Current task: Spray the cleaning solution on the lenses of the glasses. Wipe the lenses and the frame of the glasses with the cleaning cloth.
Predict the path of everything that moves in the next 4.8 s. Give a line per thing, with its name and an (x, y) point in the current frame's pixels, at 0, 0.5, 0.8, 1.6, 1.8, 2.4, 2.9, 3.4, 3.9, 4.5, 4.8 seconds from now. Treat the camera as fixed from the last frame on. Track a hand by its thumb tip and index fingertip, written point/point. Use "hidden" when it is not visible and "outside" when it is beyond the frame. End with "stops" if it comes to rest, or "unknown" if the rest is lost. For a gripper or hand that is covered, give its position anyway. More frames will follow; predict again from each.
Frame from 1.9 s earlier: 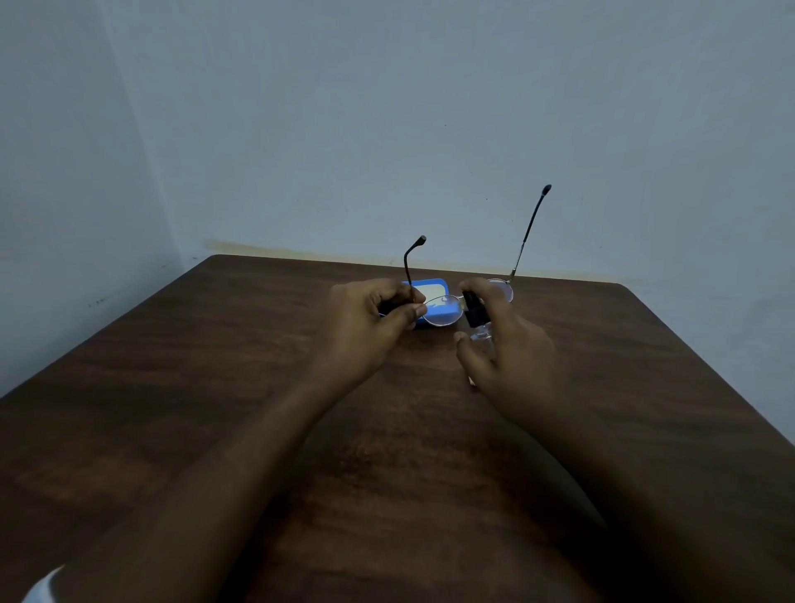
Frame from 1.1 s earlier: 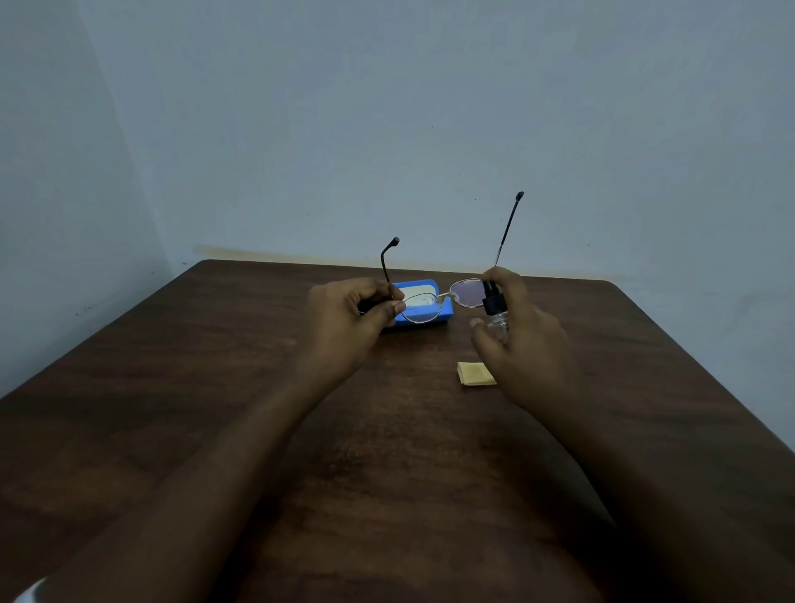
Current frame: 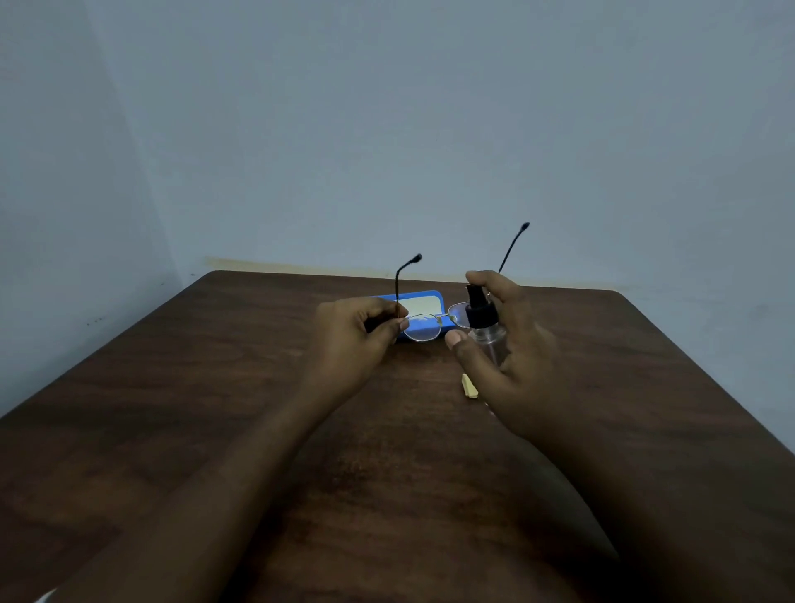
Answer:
thin metal-framed eyeglasses: (442, 316) (423, 315) (428, 321) (425, 320) (418, 315) (422, 319) (422, 318) (423, 316) (430, 332) (433, 345) (427, 329)
clear spray bottle with black nozzle: (489, 344) (479, 338) (479, 340) (499, 321) (538, 309) (559, 311) (563, 312) (569, 315) (554, 324) (549, 319) (546, 312)
left hand: (400, 321)/(403, 314) (387, 322)/(391, 316) (390, 324)/(396, 319) (388, 324)/(394, 320) (381, 317)/(385, 309) (384, 319)/(388, 313) (384, 319)/(388, 312) (381, 314)/(386, 309) (381, 326)/(389, 328) (383, 333)/(393, 334) (377, 324)/(384, 323)
right hand: (457, 334)/(471, 277) (458, 333)/(464, 276) (457, 330)/(466, 280) (474, 315)/(489, 267) (513, 298)/(534, 255) (518, 297)/(536, 256) (524, 297)/(538, 261) (535, 307)/(563, 259) (525, 321)/(564, 267) (517, 324)/(557, 266) (545, 302)/(564, 274)

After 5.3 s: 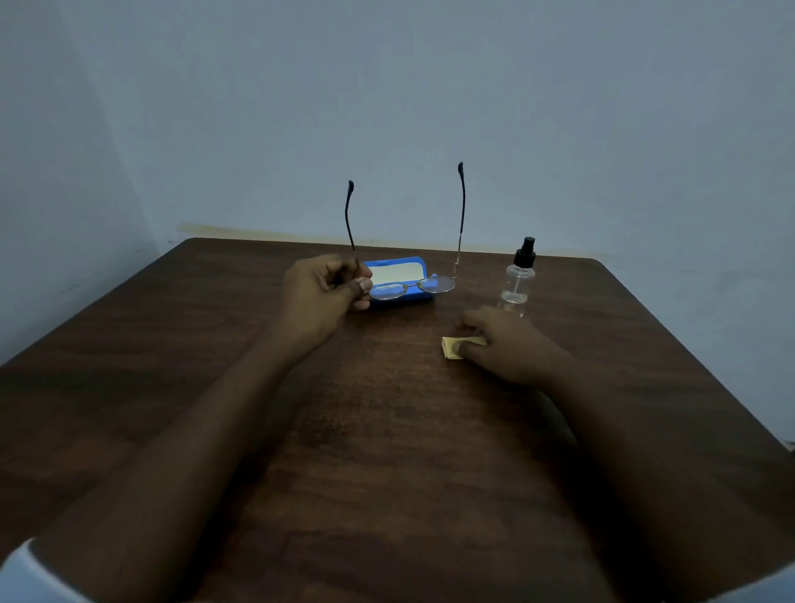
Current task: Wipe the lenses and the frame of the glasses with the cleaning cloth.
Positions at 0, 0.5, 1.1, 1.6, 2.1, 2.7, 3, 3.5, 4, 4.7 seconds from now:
yellow cleaning cloth: (465, 347) (463, 348) (465, 341) (477, 341) (488, 373) (459, 369) (453, 382) (479, 338) (466, 348) (477, 336)
right hand: (456, 345)/(457, 336) (460, 349)/(456, 349) (472, 298)/(468, 298) (489, 288)/(494, 308) (473, 345)/(495, 351) (460, 337)/(455, 332) (464, 341)/(454, 338) (474, 293)/(465, 303) (465, 334)/(464, 331) (477, 298)/(470, 306)

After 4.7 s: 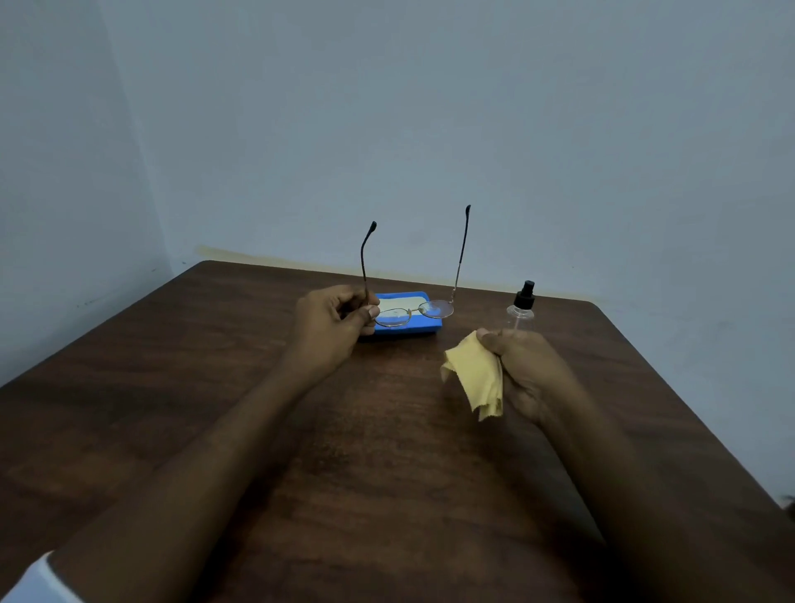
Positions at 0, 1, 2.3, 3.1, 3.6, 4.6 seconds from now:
thin metal-framed eyeglasses: (414, 310) (448, 309) (431, 344) (421, 362) stops
yellow cleaning cloth: (477, 372) (474, 329) (452, 341) (440, 357) (440, 345) (442, 348)
left hand: (370, 309)/(378, 304) (397, 318)/(408, 315) (416, 327)/(426, 329) (421, 356)/(423, 356) stops
right hand: (478, 336)/(471, 343) (475, 312)/(460, 308) (457, 332)/(457, 323) (441, 350)/(438, 330) (446, 339)/(443, 322) (449, 336)/(439, 334)

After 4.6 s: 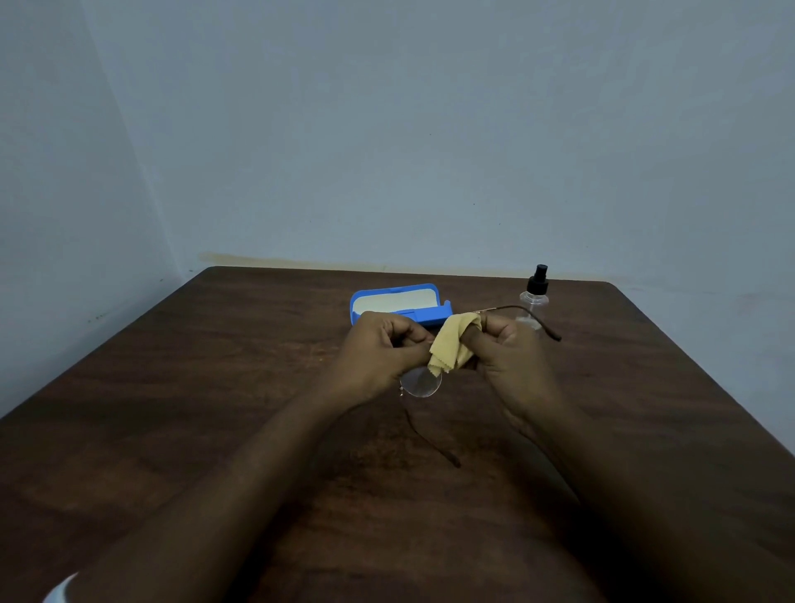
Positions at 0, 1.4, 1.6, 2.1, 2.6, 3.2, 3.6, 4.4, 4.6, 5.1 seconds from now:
thin metal-framed eyeglasses: (429, 356) (431, 358) (431, 359) (429, 363) (429, 363) (430, 338) (423, 328) (432, 345) (435, 347) (433, 338)
yellow cleaning cloth: (453, 342) (450, 336) (451, 340) (452, 353) (450, 347) (451, 340) (479, 329) (454, 361) (459, 361) (462, 361)
left hand: (433, 348)/(432, 351) (426, 354)/(434, 355) (431, 353)/(434, 353) (432, 355)/(430, 360) (436, 359)/(434, 358) (426, 337)/(429, 340) (416, 322)/(415, 329) (426, 339)/(428, 343) (430, 342)/(434, 345) (421, 331)/(428, 334)
right hand: (460, 328)/(450, 327) (455, 333)/(451, 317) (460, 330)/(452, 324) (447, 337)/(444, 328) (449, 342)/(445, 325) (461, 346)/(451, 314) (489, 325)/(480, 309) (457, 349)/(448, 331) (457, 335)/(451, 330) (466, 342)/(455, 333)

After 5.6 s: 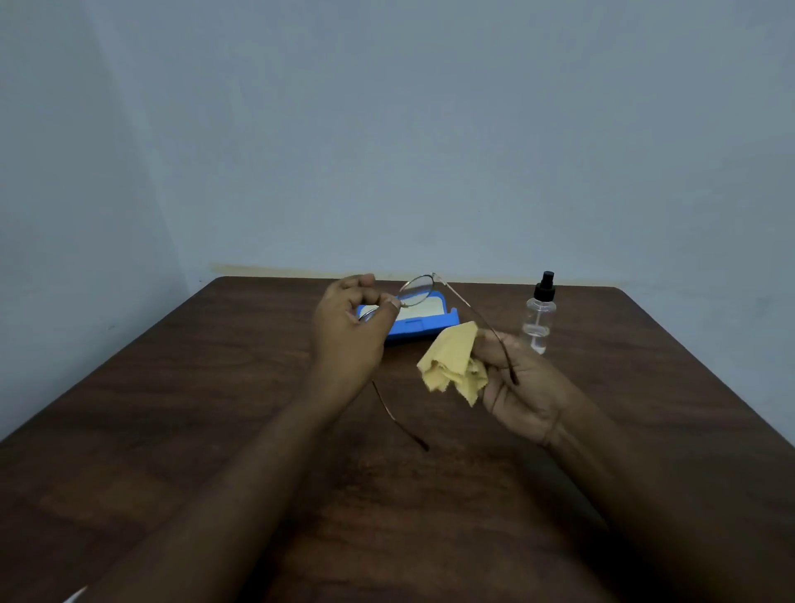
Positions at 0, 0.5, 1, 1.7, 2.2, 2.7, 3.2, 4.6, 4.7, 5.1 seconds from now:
thin metal-framed eyeglasses: (399, 306) (392, 308) (447, 322) (448, 349) (453, 390) (460, 390) (464, 390) (428, 266) (437, 269) (454, 278)
yellow cleaning cloth: (453, 361) (512, 309) (468, 330) (469, 341) (457, 367) (454, 366) (453, 371) (504, 329) (488, 335) (490, 323)
left hand: (390, 302)/(394, 304) (401, 305)/(398, 313) (442, 338)/(444, 340) (457, 349)/(440, 332) (434, 326)/(446, 318) (430, 326)/(441, 315) (430, 328)/(444, 319) (372, 275)/(377, 275) (378, 281)/(383, 280) (397, 294)/(395, 290)
right hand: (465, 337)/(448, 336) (533, 286)/(519, 289) (478, 313)/(459, 307) (466, 324)/(457, 314) (458, 351)/(440, 334) (453, 346)/(438, 338) (452, 358)/(438, 342) (517, 307)/(494, 309) (505, 310)/(479, 317) (509, 302)/(477, 299)

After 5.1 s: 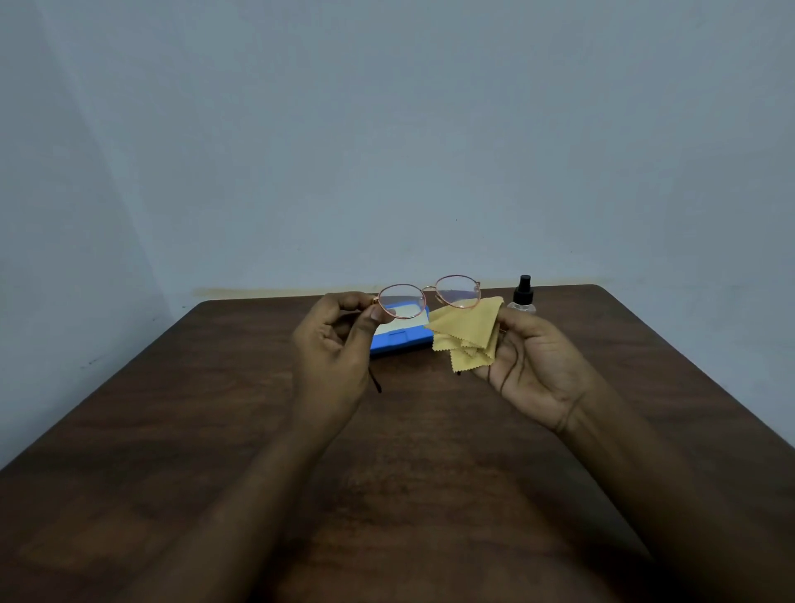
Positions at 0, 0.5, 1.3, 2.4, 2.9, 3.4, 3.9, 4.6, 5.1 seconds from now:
thin metal-framed eyeglasses: (430, 290) (443, 304) (463, 325) (446, 322) (454, 319) (465, 333) (453, 320) (456, 320) (447, 324)
yellow cleaning cloth: (468, 332) (472, 326) (481, 331) (467, 342) (481, 327) (487, 334) (476, 332) (481, 332) (468, 340)
left hand: (376, 310)/(373, 306) (387, 322)/(391, 322) (404, 339)/(409, 339) (377, 333)/(387, 331) (376, 339)/(393, 333) (392, 351)/(413, 344) (370, 344)/(391, 333) stops
right hand: (485, 310)/(454, 309) (490, 304)/(456, 302) (480, 309)/(503, 291) (462, 326)/(489, 283) (481, 317)/(492, 293) (470, 318)/(515, 286) (467, 326)/(503, 280) (477, 323)/(500, 287) (465, 327)/(491, 280)

